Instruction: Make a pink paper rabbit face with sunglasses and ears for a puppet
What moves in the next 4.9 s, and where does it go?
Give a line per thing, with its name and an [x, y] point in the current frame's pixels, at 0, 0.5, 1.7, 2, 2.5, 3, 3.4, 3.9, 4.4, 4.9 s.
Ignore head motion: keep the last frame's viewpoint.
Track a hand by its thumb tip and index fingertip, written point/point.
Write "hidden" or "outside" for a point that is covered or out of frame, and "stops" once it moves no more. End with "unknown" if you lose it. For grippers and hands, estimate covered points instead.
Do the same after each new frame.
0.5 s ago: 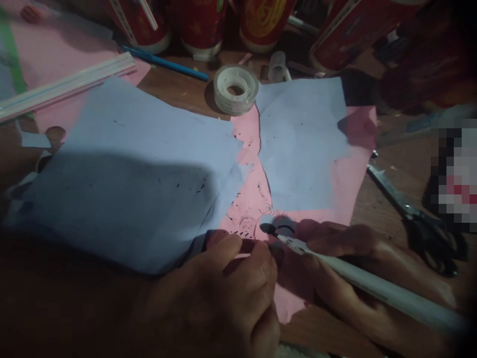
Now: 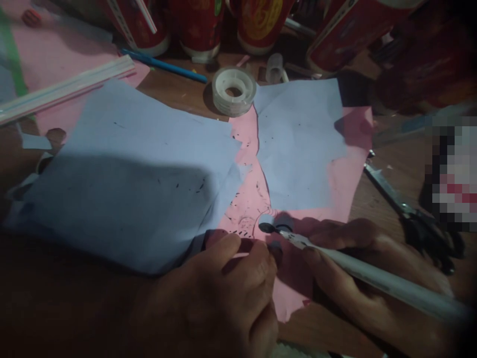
white marker pen with black tip: [373, 277] [408, 255] [407, 285] [405, 285] [403, 289] [402, 285] [401, 284] [408, 283] [407, 282] [404, 277]
left hand: [267, 305]/[268, 297] [267, 304]/[266, 298] [273, 296]/[266, 287] [275, 294]/[267, 288] [277, 295]/[268, 290] [275, 291]/[268, 286] [270, 290]/[266, 285] [269, 289]/[265, 286] [268, 288]/[263, 288] [271, 284]/[262, 286]
right hand: [310, 254]/[312, 250] [339, 233]/[352, 229] [320, 252]/[335, 253] [318, 249]/[324, 252] [319, 249]/[322, 270] [312, 248]/[321, 256] [315, 246]/[323, 256] [326, 247]/[335, 251] [327, 244]/[334, 249] [335, 241]/[337, 248]

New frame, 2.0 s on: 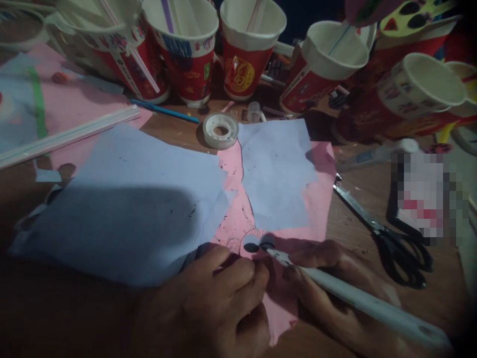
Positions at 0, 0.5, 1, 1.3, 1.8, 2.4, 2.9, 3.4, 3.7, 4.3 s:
white marker pen with black tip: [358, 298] [356, 302] [356, 299] [355, 298] [361, 297] [364, 296] [365, 292] [359, 294] [354, 298] [353, 299]
left hand: [261, 315]/[255, 310] [263, 316]/[255, 311] [261, 313]/[255, 307] [257, 311]/[254, 306] stops
right hand: [295, 268]/[295, 271] [295, 269]/[294, 288] [290, 268]/[295, 275] [292, 266]/[296, 274] [301, 266]/[307, 269] [304, 263]/[308, 268] [311, 260]/[314, 266] [295, 268]/[303, 272] [296, 270]/[293, 274] [295, 268]/[296, 278]

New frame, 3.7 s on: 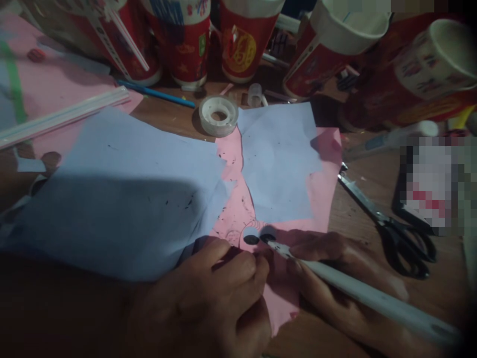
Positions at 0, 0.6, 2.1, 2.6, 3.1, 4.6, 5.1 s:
right hand: [298, 262]/[295, 266] [297, 260]/[299, 271] [307, 259]/[309, 264] [308, 254]/[310, 263] [310, 258]/[316, 273] [301, 259]/[300, 262] [301, 258]/[296, 269]

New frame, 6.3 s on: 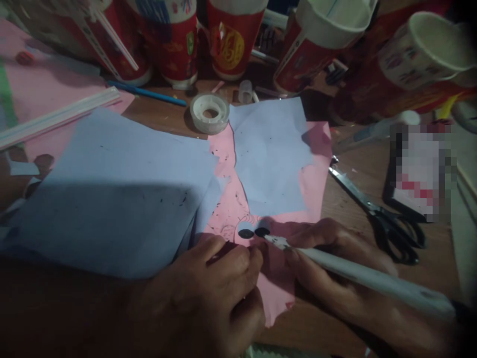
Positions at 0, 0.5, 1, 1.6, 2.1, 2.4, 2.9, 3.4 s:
white marker pen with black tip: [359, 275] [397, 242] [378, 267] [371, 267] [367, 269] [365, 271] [369, 269] [397, 234]
left hand: [248, 297]/[248, 292] [245, 293]/[245, 292] [244, 294]/[248, 294] [247, 286]/[245, 291] [248, 289]/[248, 290] [249, 294]/[248, 292] [252, 295]/[247, 292] [245, 300]/[245, 294]
right hand: [294, 247]/[303, 257] [323, 222]/[327, 223] [305, 239]/[314, 250] [302, 238]/[311, 245] [305, 242]/[312, 249] [303, 244]/[310, 253] [302, 238]/[309, 249] [334, 217]/[341, 214]

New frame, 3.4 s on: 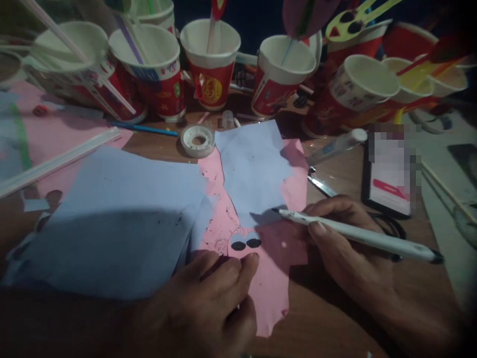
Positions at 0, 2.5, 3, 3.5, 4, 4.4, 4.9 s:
white marker pen with black tip: [358, 236] hidden [326, 275] [331, 272] [336, 275] [337, 271] [340, 271]
left hand: [242, 312]/[243, 306] [247, 296]/[246, 301] [260, 321]/[246, 300] [259, 319]/[248, 303] [250, 309]/[244, 306] [250, 311]/[246, 305] [254, 320]/[244, 304]

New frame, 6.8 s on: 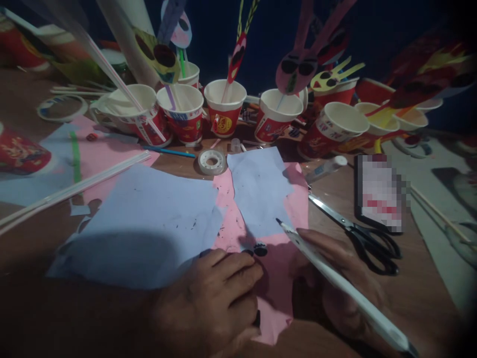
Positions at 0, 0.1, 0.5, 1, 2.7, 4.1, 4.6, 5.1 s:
white marker pen with black tip: [344, 287] [344, 287] [318, 294] [319, 286] [298, 277] [308, 276] [309, 276] hidden
left hand: [262, 330]/[253, 308] [262, 328]/[256, 306] [260, 328]/[253, 310] [249, 320]/[243, 308] [255, 312]/[239, 303] [256, 317]/[244, 303] stops
right hand: [331, 297]/[295, 234] [356, 313]/[295, 236] [290, 311]/[269, 253] [298, 290]/[279, 251] [275, 261]/[271, 257] [278, 259]/[277, 262] [280, 259]/[281, 264] unknown

